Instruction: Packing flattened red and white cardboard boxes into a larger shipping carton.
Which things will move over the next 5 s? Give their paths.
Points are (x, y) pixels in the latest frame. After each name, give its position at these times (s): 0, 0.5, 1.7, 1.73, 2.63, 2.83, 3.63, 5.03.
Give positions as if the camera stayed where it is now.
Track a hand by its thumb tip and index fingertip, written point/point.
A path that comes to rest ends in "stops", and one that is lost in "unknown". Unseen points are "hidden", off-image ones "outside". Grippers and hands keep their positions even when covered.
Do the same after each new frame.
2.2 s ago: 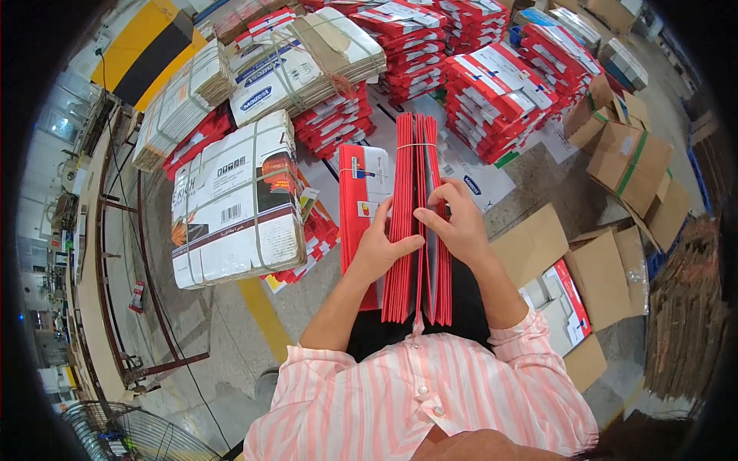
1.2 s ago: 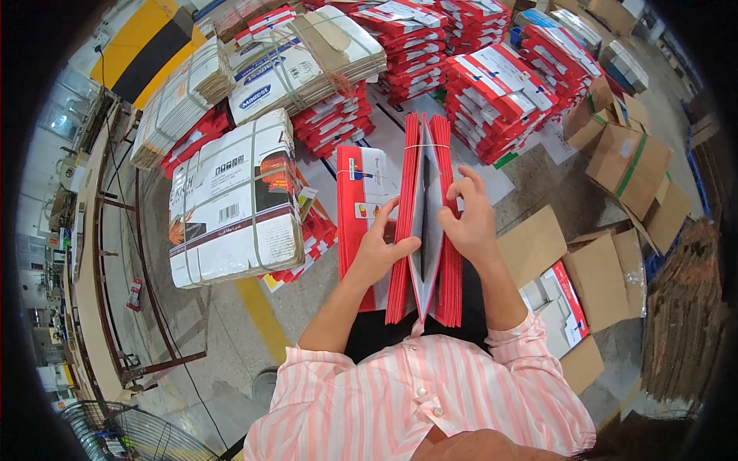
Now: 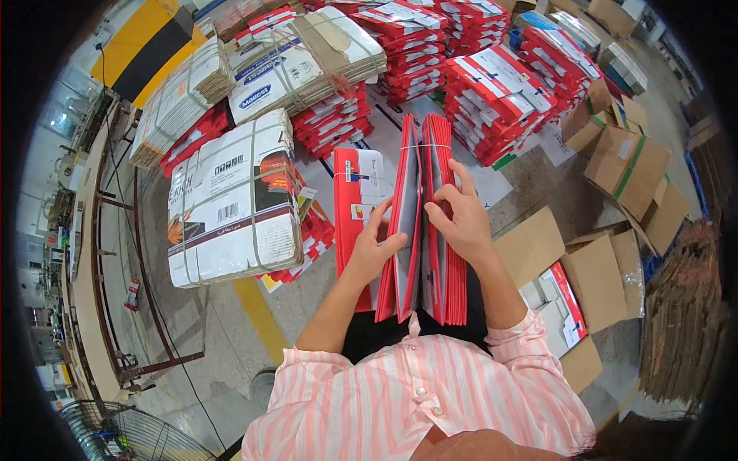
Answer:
banded bundle of flat red and white boxes: (422, 219) (425, 219) (462, 235) (462, 240) (489, 243) stops
banded bundle of flat red and white boxes: (357, 217) (357, 217) (372, 234) (369, 235) (409, 215) (414, 214) (423, 217) (421, 217)
left hand: (404, 239)/(390, 199) (414, 240)/(398, 199) (361, 232)/(333, 204) (359, 232)/(334, 210) (414, 231)/(397, 196) (418, 230)/(399, 198) (420, 233)/(400, 198) (423, 237)/(400, 197)
right hand: (431, 209)/(440, 204) (446, 206)/(440, 200) (488, 210)/(488, 194) (496, 215)/(496, 200) (441, 207)/(443, 198) (450, 208)/(442, 195) (445, 214)/(438, 197) (434, 208)/(443, 203)

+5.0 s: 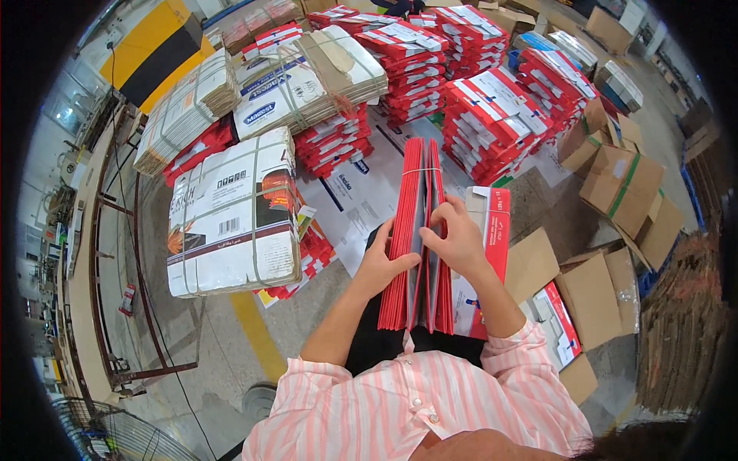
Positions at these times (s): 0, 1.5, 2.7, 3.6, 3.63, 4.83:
banded bundle of flat red and white boxes: (417, 239) (425, 239) (425, 242) (425, 243) (426, 242) (401, 243)
left hand: (419, 258)/(398, 219) (417, 252)/(399, 218) (413, 251)/(398, 218) (413, 249)/(399, 218) (411, 247)/(397, 218) (385, 244)/(375, 218)
right hand: (431, 230)/(439, 225) (440, 223)/(438, 218) (427, 225)/(440, 223) (434, 223)/(434, 214) (434, 223)/(434, 215) (410, 245)/(415, 218)

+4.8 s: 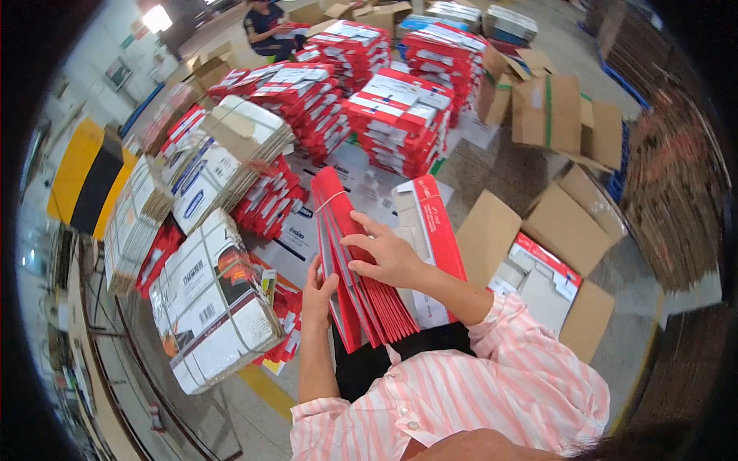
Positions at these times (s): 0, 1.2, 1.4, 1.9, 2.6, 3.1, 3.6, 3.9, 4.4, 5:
banded bundle of flat red and white boxes: (429, 244) (533, 259) (591, 283) (524, 296) (526, 306) stops
banded bundle of flat red and white boxes: (355, 267) (331, 285) (325, 277) (327, 263) (546, 233) (551, 286) stops
large brown shipping carton: (535, 280) (535, 280) (535, 280) (535, 280) (535, 280) (535, 280) (535, 280) (535, 280) (547, 290) (553, 289)
left hand: (338, 275)/(323, 255) (298, 286)/(282, 269) (297, 276)/(278, 259) (301, 265)/(278, 244) (521, 266)/(543, 254) (423, 260)/(430, 242) (445, 261)/(450, 243) (414, 260)/(418, 242) (403, 262)/(405, 245) (464, 283)/(469, 272)
right hand: (357, 267)/(351, 241) (558, 295)/(564, 284) (574, 304)/(591, 295) (489, 285)/(509, 272) (536, 285)/(549, 272) (555, 320)/(561, 320) (538, 329)/(553, 315) (525, 382)/(527, 389) (506, 382)/(505, 381) (549, 328)/(540, 328)

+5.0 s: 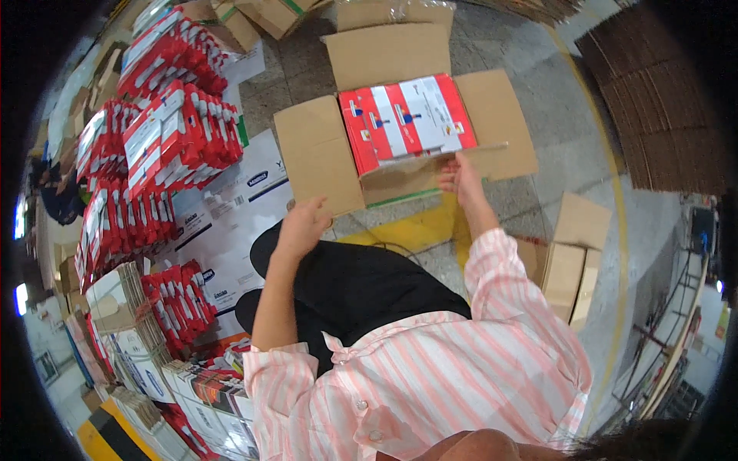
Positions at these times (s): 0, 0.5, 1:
left hand: (327, 216)/(322, 201) (359, 203)/(342, 184) (311, 203)/(295, 203)
right hand: (455, 156)/(447, 164) (462, 150)/(472, 136) (543, 171)/(522, 166)

